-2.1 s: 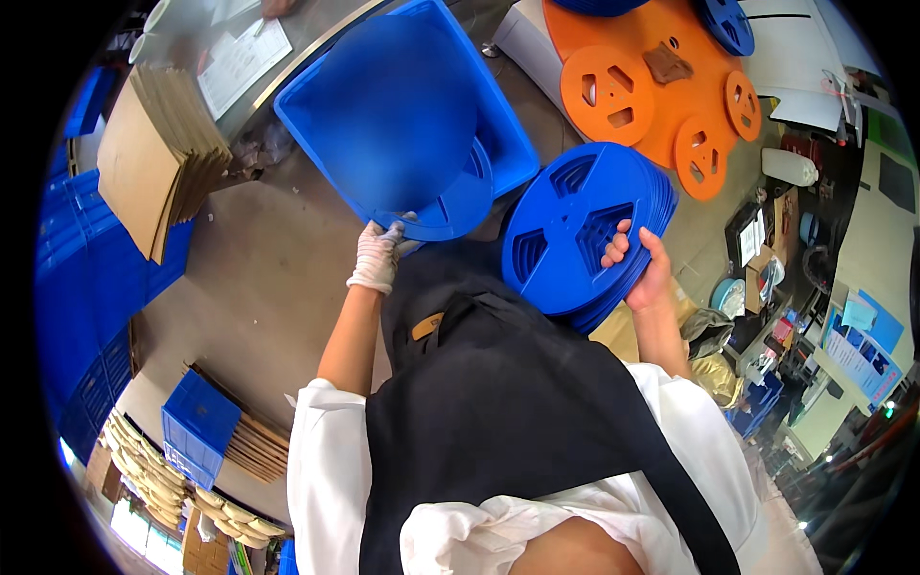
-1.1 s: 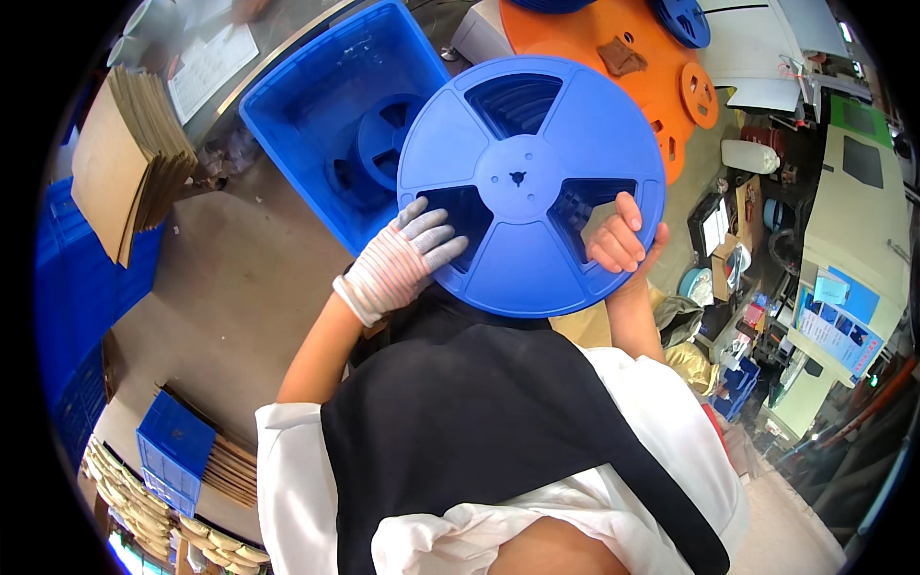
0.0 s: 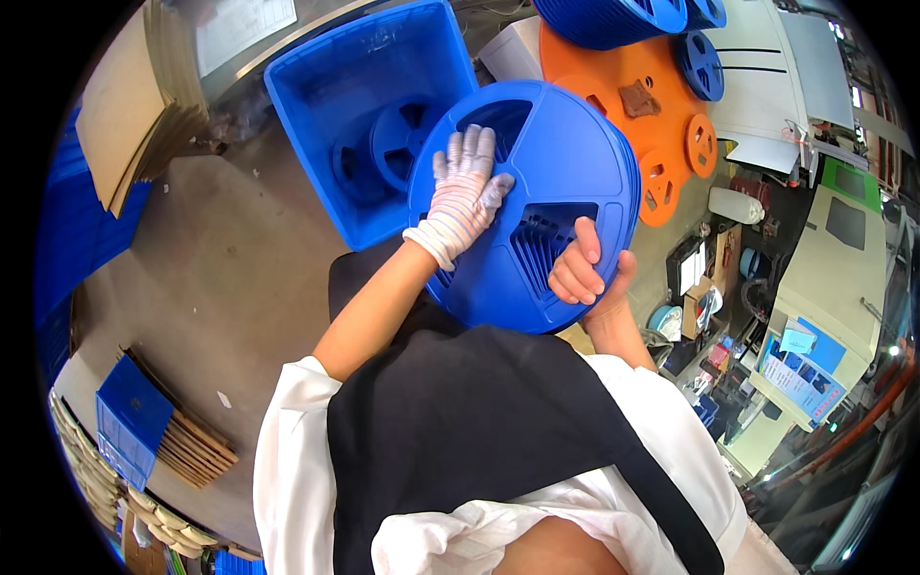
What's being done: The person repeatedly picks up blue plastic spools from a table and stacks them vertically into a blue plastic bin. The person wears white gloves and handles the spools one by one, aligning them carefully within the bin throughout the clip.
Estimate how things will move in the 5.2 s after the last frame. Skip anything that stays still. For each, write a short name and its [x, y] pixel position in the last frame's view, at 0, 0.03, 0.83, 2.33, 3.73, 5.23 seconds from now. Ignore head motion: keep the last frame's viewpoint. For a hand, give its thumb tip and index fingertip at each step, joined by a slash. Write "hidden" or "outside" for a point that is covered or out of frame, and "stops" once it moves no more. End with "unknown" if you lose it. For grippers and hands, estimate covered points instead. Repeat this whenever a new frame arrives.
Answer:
stack of blue plastic spools: [528, 207] [526, 205] [542, 198] [561, 215] [564, 223] [560, 213]
blue plastic spool: [515, 198] [515, 197] [532, 177] [424, 141] hidden hidden
blue plastic spool: hidden hidden hidden [547, 206] [423, 146] [411, 146]
blue plastic spool: hidden hidden hidden hidden [550, 215] [497, 183]
left hand: [508, 180]/[486, 131] [516, 183]/[495, 132] [432, 256]/[455, 240] [404, 218]/[388, 175] [369, 229]/[370, 214] [403, 250]/[418, 230]
right hand: [632, 253]/[598, 256] [633, 254]/[598, 257] [681, 209]/[645, 202] [647, 241]/[624, 236] [615, 210]/[595, 202] [644, 174]/[597, 156]

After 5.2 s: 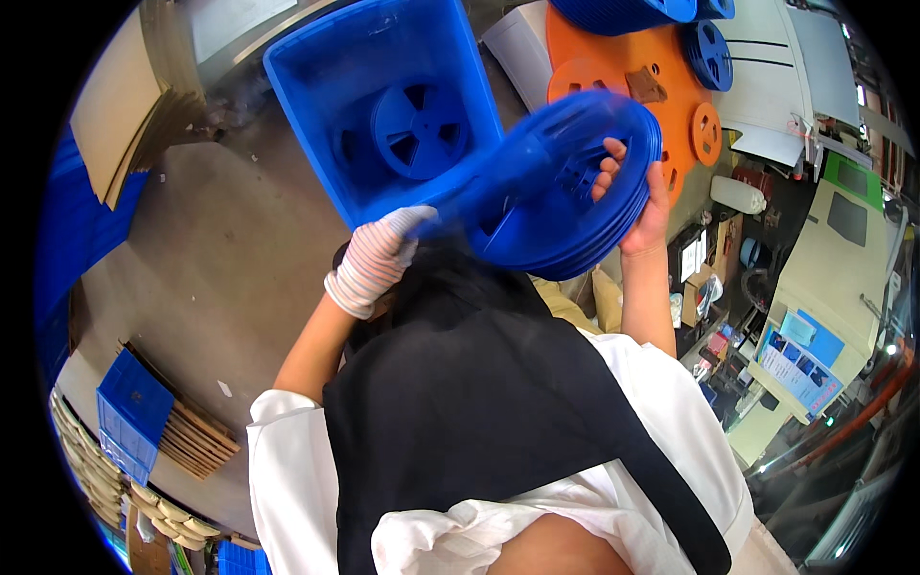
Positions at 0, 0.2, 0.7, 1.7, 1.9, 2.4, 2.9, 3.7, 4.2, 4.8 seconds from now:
stack of blue plastic spools: [572, 198] [583, 187] [575, 202] [568, 191] [555, 192] [592, 198] [579, 212] [572, 199] [547, 195] [525, 217]
blue plastic spool: [510, 167] [440, 140] [434, 141] [433, 122] [433, 122] hidden hidden hidden hidden hidden
blue plastic spool: hidden [565, 178] [564, 187] [570, 184] [562, 182] [441, 133] [430, 142] [421, 126] stops
blue plastic spool: hidden hidden hidden hidden hidden [580, 188] [567, 206] [574, 193] [547, 181] [518, 215]
left hand: [411, 235]/[427, 214] [393, 233]/[394, 207] [372, 230]/[373, 206] [446, 234]/[476, 203] [447, 237]/[473, 223] [383, 235]/[383, 208] [378, 228]/[376, 207] [461, 246]/[499, 224] [441, 254]/[469, 239] [486, 284]/[513, 250]
right hand: [659, 161]/[610, 141] [624, 167]/[596, 159] [629, 195]/[609, 190] [682, 229]/[652, 221] [684, 222]/[653, 214] [665, 197]/[624, 180] [649, 215]/[619, 200] [680, 238]/[654, 210] [675, 221]/[642, 189] [660, 236]/[623, 213]

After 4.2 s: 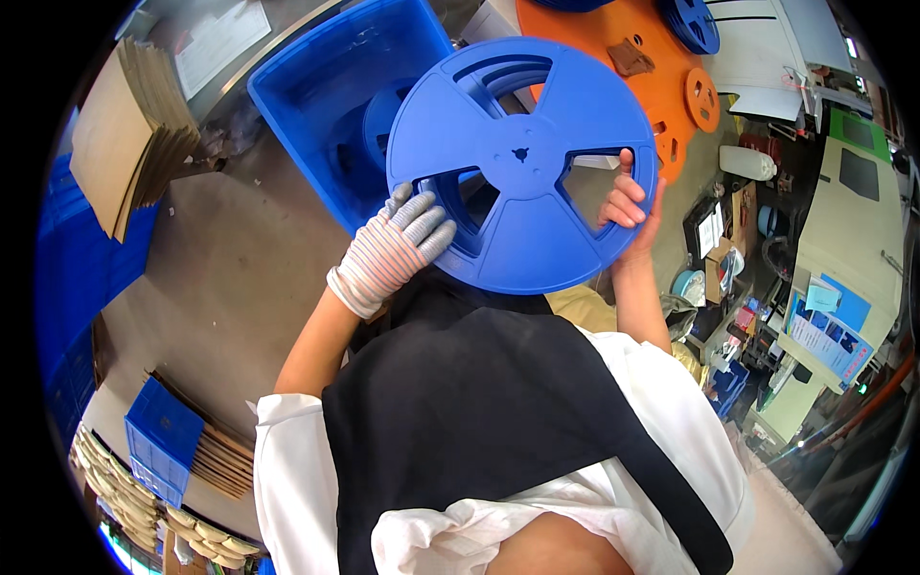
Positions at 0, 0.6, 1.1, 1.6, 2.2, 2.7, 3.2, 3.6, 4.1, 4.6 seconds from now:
stack of blue plastic spools: [525, 172] [501, 196] [501, 198] [504, 198] [523, 172] [590, 184] [569, 182] [569, 180] [527, 145] [497, 144]
blue plastic spool: [520, 157] [488, 193] [491, 193] [494, 193] [513, 154] [406, 141] [403, 132] [413, 127] [391, 114] hidden
blue plastic spool: hidden hidden hidden hidden hidden [571, 178] [555, 169] [556, 171] [527, 134] [490, 144]
left hand: [423, 245]/[448, 226] [472, 269]/[494, 232] [485, 214]/[494, 167] [508, 211]/[519, 164] [423, 242]/[445, 217] [350, 235]/[357, 219] [354, 216]/[358, 202] [390, 175]/[363, 181] [427, 217]/[459, 190] [443, 257]/[451, 196]
right hand: [665, 180]/[623, 151] [647, 196]/[601, 175] [647, 199]/[599, 181] [648, 203]/[599, 184] [670, 146]/[613, 116] [631, 157]/[607, 155] [630, 174]/[601, 174] [629, 179]/[598, 175] [653, 170]/[622, 162] [641, 159]/[599, 153]

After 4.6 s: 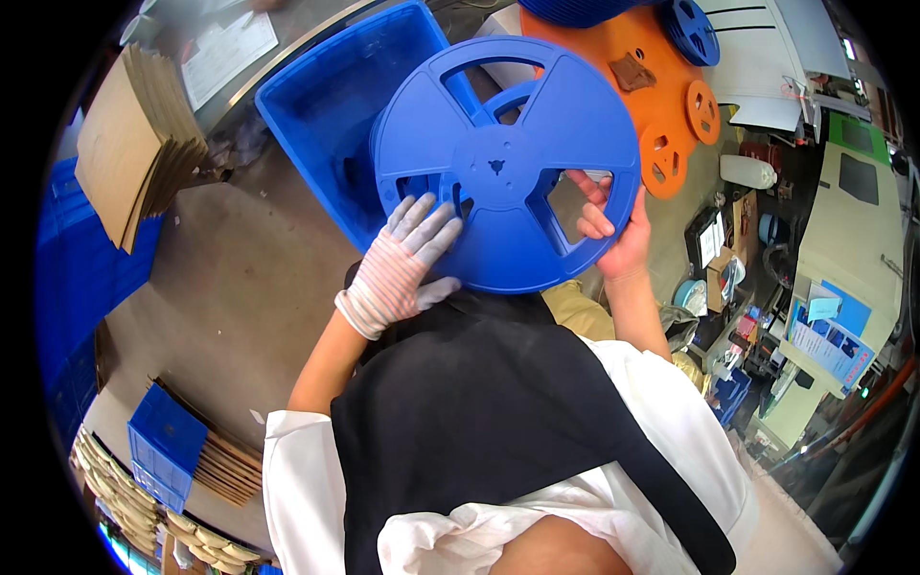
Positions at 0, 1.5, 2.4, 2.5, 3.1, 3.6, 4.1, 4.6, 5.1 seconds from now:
stack of blue plastic spools: [506, 168] [484, 205] hidden hidden hidden hidden hidden hidden hidden
blue plastic spool: [499, 167] [477, 203] [415, 151] [407, 153] [407, 154] [403, 137] hidden hidden hidden
blue plastic spool: hidden hidden [589, 191] [596, 196] [565, 205] [527, 176] [456, 195] [483, 165] [372, 162]
left hand: [453, 278]/[462, 220] [469, 220]/[455, 169] [373, 251]/[374, 231] [367, 252]/[368, 235] [384, 208]/[381, 196] [361, 200]/[341, 185] [476, 190]/[471, 141] [362, 183]/[344, 155] [372, 188]/[418, 163]
right hand: [644, 182]/[603, 177] [618, 208]/[581, 211] [612, 179]/[593, 178] [610, 188]/[600, 186] [617, 209]/[596, 211] [646, 205]/[623, 206] [590, 196]/[565, 224] [614, 174]/[590, 188] [382, 317]/[354, 240]

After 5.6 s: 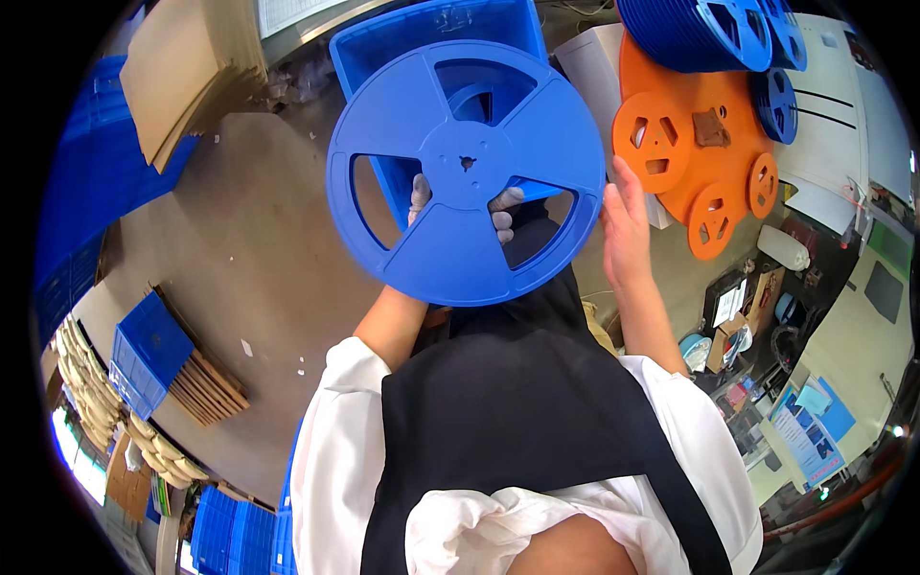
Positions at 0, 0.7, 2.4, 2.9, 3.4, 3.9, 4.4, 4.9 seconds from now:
blue plastic spool: [466, 167] [489, 128] hidden hidden hidden hidden hidden hidden
row of blue plastic spools: hidden [461, 126] [501, 146] [491, 127] [491, 136] [477, 125] [472, 136] [472, 136]
left hand: [416, 175]/[495, 162] [433, 161]/[444, 171] [416, 124]/[416, 133] [438, 128]/[418, 137] [437, 137]/[419, 138] [458, 151]/[437, 148] [452, 160]/[436, 158] [462, 195]/[454, 189]
right hand: [607, 186]/[613, 160] [540, 177]/[550, 173] [546, 153]/[535, 159] [521, 47]/[519, 50] [473, 79]/[488, 92] [442, 98]/[437, 101] [517, 97]/[517, 78] [607, 158]/[608, 133]

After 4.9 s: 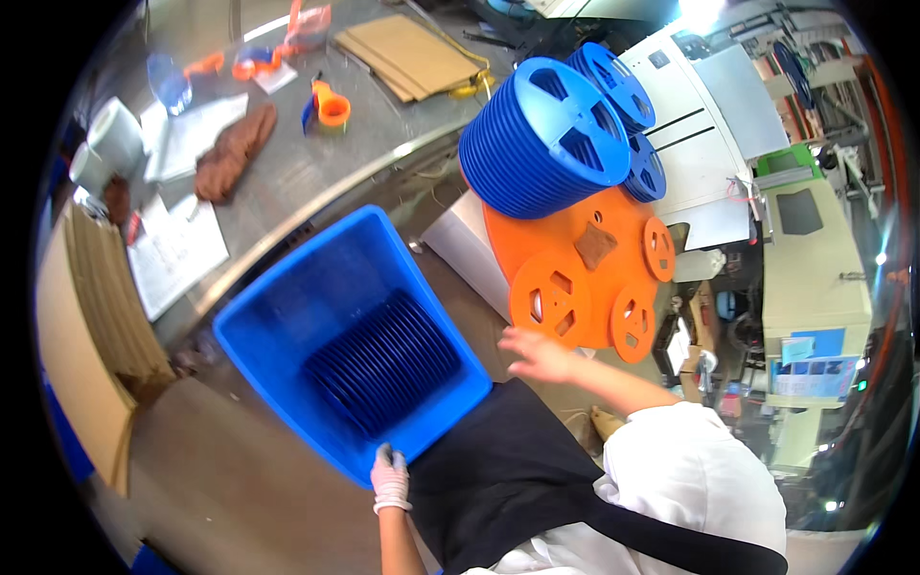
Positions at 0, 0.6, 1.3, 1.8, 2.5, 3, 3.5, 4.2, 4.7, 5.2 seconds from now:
stack of blue plastic spools: [546, 139] [531, 140] [539, 145] [537, 293] [508, 416] [542, 393] [552, 382] [555, 359] [559, 367] [563, 376]
blue plastic spool: [572, 118] [560, 121] [575, 136] [535, 349] [538, 508] [569, 463] [561, 501] [373, 558] [323, 469] [328, 468]
left hand: [394, 451]/[383, 444] [440, 491]/[424, 490] [454, 508]/[432, 502] [393, 532]/[380, 521] outside [478, 517]/[439, 496] [481, 571]/[483, 558] outside [349, 492]/[341, 489] [345, 483]/[329, 477]
right hand: [510, 364]/[500, 336] [521, 199]/[505, 184] [537, 228]/[532, 203] [649, 328]/[612, 311] [735, 444]/[696, 471] [738, 415]/[699, 438] [707, 401]/[649, 416] [685, 383]/[653, 396] [682, 392]/[653, 403] [697, 410]/[666, 421]

